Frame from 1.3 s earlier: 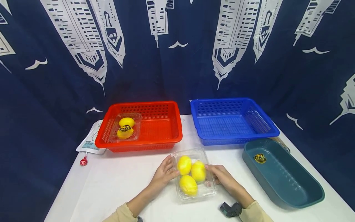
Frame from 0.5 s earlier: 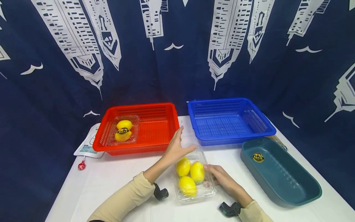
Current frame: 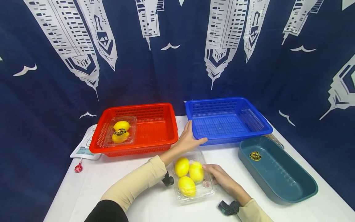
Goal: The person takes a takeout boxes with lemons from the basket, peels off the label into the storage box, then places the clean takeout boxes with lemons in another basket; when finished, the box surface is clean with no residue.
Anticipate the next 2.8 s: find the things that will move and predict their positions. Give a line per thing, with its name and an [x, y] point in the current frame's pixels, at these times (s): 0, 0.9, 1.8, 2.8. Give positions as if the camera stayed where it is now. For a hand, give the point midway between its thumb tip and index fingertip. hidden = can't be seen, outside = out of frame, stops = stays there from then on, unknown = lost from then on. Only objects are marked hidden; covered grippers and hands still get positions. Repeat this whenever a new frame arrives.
clear plastic box with three lemons: [191, 176] [197, 176] [198, 176] [229, 147]
right hand: [205, 167] [211, 168] [211, 169] [242, 137]

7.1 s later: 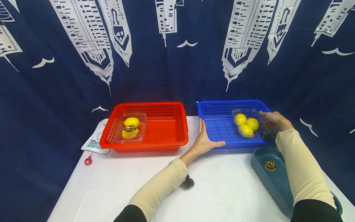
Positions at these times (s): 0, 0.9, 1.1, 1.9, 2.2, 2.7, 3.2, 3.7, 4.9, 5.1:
right hand: [268, 115] [264, 112] [261, 113] [232, 119] [217, 123] [197, 128] [180, 129] [171, 125] [153, 113] [150, 114]

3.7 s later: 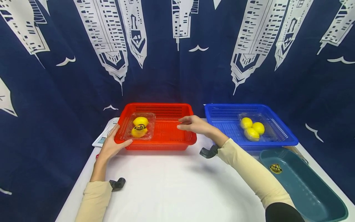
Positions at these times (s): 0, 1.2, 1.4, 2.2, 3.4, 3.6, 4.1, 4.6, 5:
clear labeled plastic box with two lemons: [140, 126] [140, 126] [140, 126] [141, 127] [143, 126] [143, 125] [141, 122] [144, 120] [151, 117]
right hand: [181, 125] [163, 113] [160, 114] [156, 125] [153, 124] [153, 123] [152, 118] [156, 116] [166, 114]

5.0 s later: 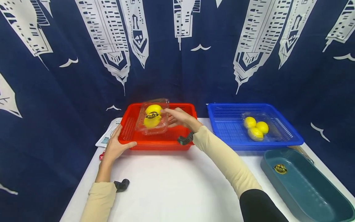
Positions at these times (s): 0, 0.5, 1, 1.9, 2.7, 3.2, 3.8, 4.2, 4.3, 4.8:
clear labeled plastic box with two lemons: [153, 117] [162, 120] [173, 125] [193, 147] [210, 172] [213, 176] stops
right hand: [168, 114] [175, 117] [188, 124] [210, 146] [225, 168] [230, 172] stops

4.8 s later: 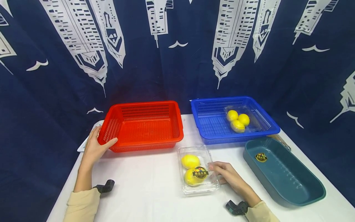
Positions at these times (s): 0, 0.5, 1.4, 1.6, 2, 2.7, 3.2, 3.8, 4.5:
left hand: [113, 131] [160, 143] [187, 162] stops
right hand: [213, 164] [213, 165] [213, 164] [214, 164] [213, 164] [217, 159] [205, 164] [203, 169] [203, 171]

